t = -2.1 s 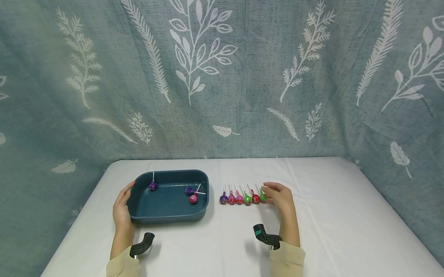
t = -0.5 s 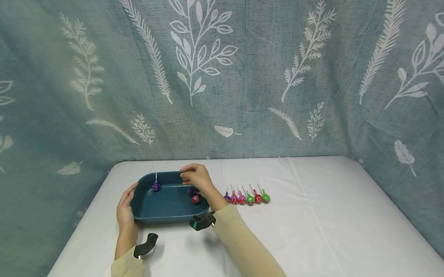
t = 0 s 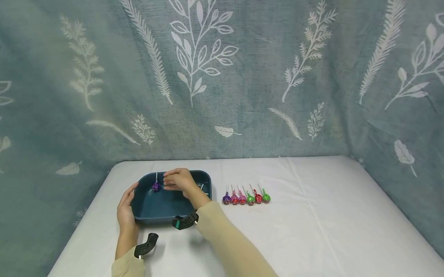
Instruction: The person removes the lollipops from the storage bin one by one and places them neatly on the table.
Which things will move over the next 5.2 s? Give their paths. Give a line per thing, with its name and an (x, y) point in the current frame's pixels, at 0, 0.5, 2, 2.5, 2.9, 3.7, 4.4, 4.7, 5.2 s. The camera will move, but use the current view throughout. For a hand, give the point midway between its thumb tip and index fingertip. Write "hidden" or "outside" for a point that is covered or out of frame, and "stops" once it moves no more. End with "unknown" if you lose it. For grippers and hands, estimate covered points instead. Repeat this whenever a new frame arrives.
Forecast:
purple lollipop: (156, 186) (156, 186) (163, 187) (169, 179) (179, 181) (202, 185) (223, 183) (235, 178) (254, 173)
right hand: (172, 176) (170, 178) (169, 177) (174, 177) (184, 179) (205, 183) (224, 180) (236, 176) (257, 171)

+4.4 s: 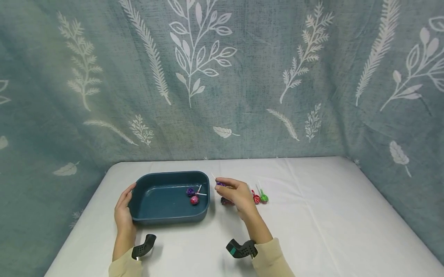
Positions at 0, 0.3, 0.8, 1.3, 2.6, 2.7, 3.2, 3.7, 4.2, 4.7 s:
purple lollipop: (221, 184) (233, 178) (252, 174) (267, 175) (275, 198) stops
right hand: (222, 181) (234, 177) (255, 172) (270, 174) (277, 188) stops

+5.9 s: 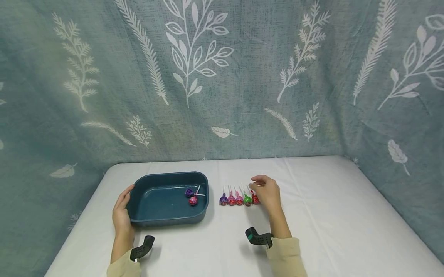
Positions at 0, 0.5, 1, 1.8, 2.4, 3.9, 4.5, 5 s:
pink lollipop: (194, 201) (194, 201) (194, 201) (189, 202) (186, 202) (174, 202) (172, 196) (185, 194)
right hand: (255, 180) (226, 178) (198, 182) (190, 189) (189, 188) (183, 196) (180, 188) (191, 186)

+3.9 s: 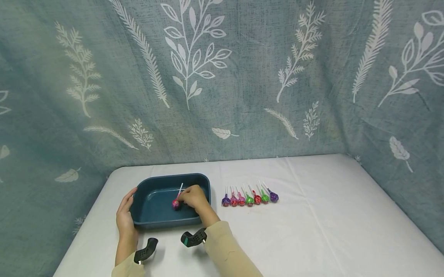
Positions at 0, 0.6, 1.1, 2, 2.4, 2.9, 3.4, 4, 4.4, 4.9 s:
pink lollipop: (176, 203) (174, 197) (187, 195) (220, 195) (237, 192) (268, 187) (283, 194) (281, 199) stops
right hand: (185, 197) (182, 189) (193, 187) (225, 185) (241, 183) (272, 180) (286, 186) (284, 190) stops

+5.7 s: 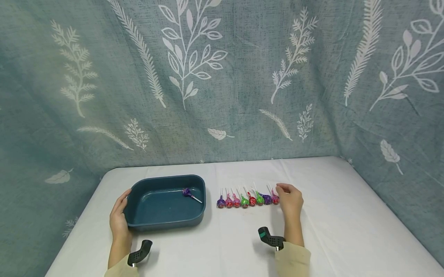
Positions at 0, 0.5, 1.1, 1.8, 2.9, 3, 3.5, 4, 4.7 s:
purple lollipop: (187, 192) (187, 192) (187, 192) (187, 192) hidden hidden (172, 196) (170, 196) (188, 193)
right hand: (282, 184) (270, 181) (251, 181) (204, 182) (184, 188) (183, 189) (179, 190) (176, 190) (192, 187)

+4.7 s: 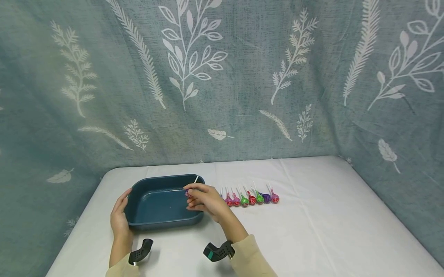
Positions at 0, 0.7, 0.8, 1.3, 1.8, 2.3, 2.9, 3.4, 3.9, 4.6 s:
purple lollipop: (189, 193) (210, 189) (213, 189) (230, 184) (251, 180) (265, 180) (281, 187) (285, 196) hidden hidden
right hand: (193, 188) (215, 184) (217, 184) (235, 179) (255, 174) (269, 175) (283, 180) (287, 191) (285, 190) (283, 189)

